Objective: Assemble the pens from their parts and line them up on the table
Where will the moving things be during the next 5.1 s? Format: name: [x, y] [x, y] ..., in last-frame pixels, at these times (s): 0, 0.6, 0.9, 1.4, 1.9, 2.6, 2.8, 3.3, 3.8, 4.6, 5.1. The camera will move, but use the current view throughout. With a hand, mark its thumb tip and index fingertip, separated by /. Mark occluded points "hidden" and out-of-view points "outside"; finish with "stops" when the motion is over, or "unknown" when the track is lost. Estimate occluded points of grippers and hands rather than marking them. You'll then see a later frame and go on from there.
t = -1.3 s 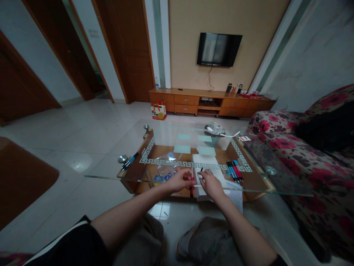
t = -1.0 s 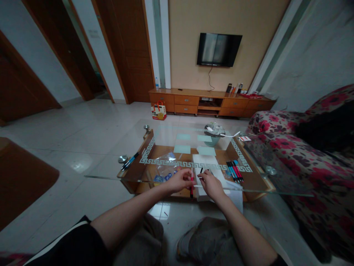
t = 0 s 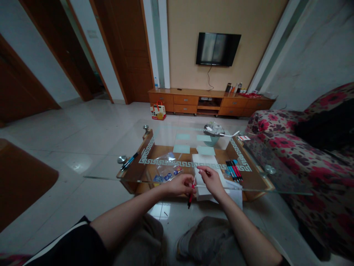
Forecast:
left hand: [197, 192]/[195, 186] [197, 194]/[195, 188] [197, 194]/[196, 188] [197, 194]/[195, 188] [196, 191]/[194, 180] [197, 189]/[197, 174] [197, 189]/[197, 175] [197, 188]/[195, 174] [197, 188]/[194, 175] stops
right hand: [201, 170]/[199, 168] [199, 171]/[198, 170] [198, 172]/[197, 170] [197, 173]/[198, 169] [197, 174]/[201, 170] [196, 175]/[202, 176] [196, 175]/[201, 176] [212, 166]/[213, 165] [210, 172]/[208, 167] [205, 171]/[202, 168] [206, 167]/[206, 167]

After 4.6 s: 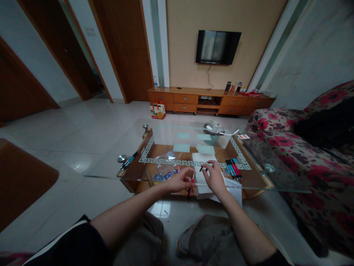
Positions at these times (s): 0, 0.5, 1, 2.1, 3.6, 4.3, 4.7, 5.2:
thin black pen section: [201, 168] [201, 166] [201, 168] [199, 170] [196, 177] stops
left hand: [197, 186]/[194, 175] [196, 187]/[194, 176] [196, 187]/[195, 176] [196, 190]/[197, 179] [196, 188]/[195, 182] stops
right hand: [205, 170]/[202, 167] [206, 165]/[206, 165] [206, 165]/[205, 165] [203, 167]/[202, 166] [198, 174]/[198, 172] [197, 174]/[197, 176] [197, 175]/[200, 180] [197, 177]/[197, 176]

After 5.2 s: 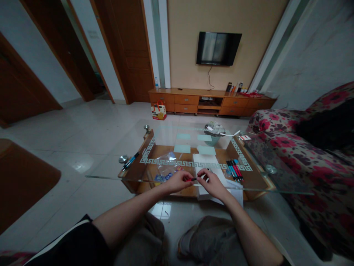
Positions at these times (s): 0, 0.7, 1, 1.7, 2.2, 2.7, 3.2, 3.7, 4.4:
thin black pen section: [195, 180] [195, 180] [196, 180] [196, 181] [196, 181] [196, 180] [196, 178] [196, 171] [197, 173]
right hand: [198, 178]/[198, 177] [199, 178]/[199, 180] [199, 179]/[200, 181] [198, 179]/[199, 182] [197, 180]/[199, 181] [197, 178]/[200, 182] [199, 176]/[200, 178] [214, 168]/[211, 165] [209, 174]/[205, 169]

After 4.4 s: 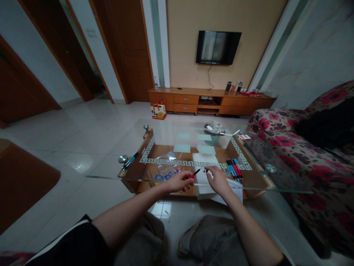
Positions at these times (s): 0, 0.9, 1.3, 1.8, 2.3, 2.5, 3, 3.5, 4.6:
red pen barrel with refill: [191, 177] [191, 176] [191, 177] [192, 177] [192, 177] [192, 177] [192, 177] [192, 179] [183, 169]
black rubber grip sleeve: [207, 170] [205, 166] [205, 166] [204, 167] [203, 168] [202, 169] [200, 172] [198, 174] hidden
left hand: [196, 180]/[193, 182] [195, 179]/[193, 182] [196, 180]/[195, 182] [196, 180]/[195, 183] [196, 181]/[194, 184] [196, 180]/[195, 183] [196, 181]/[194, 184] [196, 181]/[194, 185] [190, 169]/[192, 168]
right hand: [209, 174]/[205, 168] [209, 166]/[208, 164] [210, 166]/[207, 164] [209, 166]/[207, 165] [208, 167]/[205, 165] [208, 167]/[205, 166] [204, 169]/[203, 166] [202, 172]/[200, 168] [199, 178]/[198, 167]

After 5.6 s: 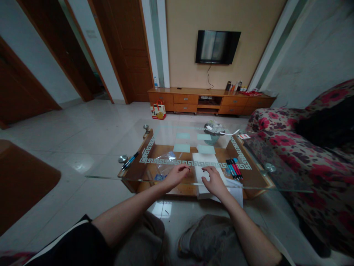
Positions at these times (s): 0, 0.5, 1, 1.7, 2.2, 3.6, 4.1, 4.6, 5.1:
red pen barrel with refill: [184, 169] [184, 169] [184, 170] [188, 175] [189, 176] [191, 180] [191, 180] [191, 180] [193, 177]
small pen tip cone: [204, 171] [203, 171] [203, 171] [199, 170] [196, 172] [197, 181] [197, 180] [198, 180] [201, 174]
left hand: [188, 170]/[191, 172] [189, 170]/[192, 171] [190, 172]/[192, 174] [194, 179]/[196, 177] [196, 179]/[196, 180] [197, 185]/[195, 183] [196, 184]/[194, 182] [196, 185]/[195, 183] [194, 177]/[193, 181]
right hand: [205, 177]/[202, 169] [203, 178]/[201, 170] [204, 176]/[201, 170] [200, 172]/[200, 171] [198, 175]/[197, 172] [197, 176]/[200, 187] [198, 178]/[199, 182] [197, 177]/[198, 183] [203, 171]/[203, 178]

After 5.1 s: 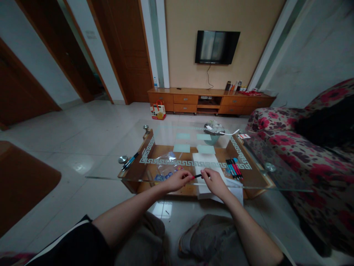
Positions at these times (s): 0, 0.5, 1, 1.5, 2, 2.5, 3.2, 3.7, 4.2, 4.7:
red pen barrel with refill: [192, 177] [193, 175] [199, 174] [199, 176] [199, 176] [206, 165] [239, 166] stops
black rubber grip sleeve: [198, 176] [198, 174] [204, 167] [204, 167] [204, 167] [208, 156] hidden hidden hidden hidden
small pen tip cone: [201, 174] [204, 169] [207, 163] [206, 163] [206, 163] [209, 150] hidden hidden hidden hidden
left hand: [194, 177]/[193, 181] [195, 177]/[192, 179] [197, 191]/[199, 179] [197, 195]/[198, 183] [196, 194]/[197, 183] [194, 189]/[196, 171] [143, 158]/[142, 155] [137, 161]/[136, 157] [134, 163]/[133, 157] [136, 163]/[137, 157]
right hand: [203, 171]/[203, 178] [203, 170]/[202, 177] [205, 166]/[204, 171] [204, 167]/[203, 171] [204, 167]/[202, 170] [207, 164]/[206, 160] [241, 167]/[242, 166] [239, 166]/[240, 167] [246, 166]/[244, 165] [244, 162]/[243, 160]

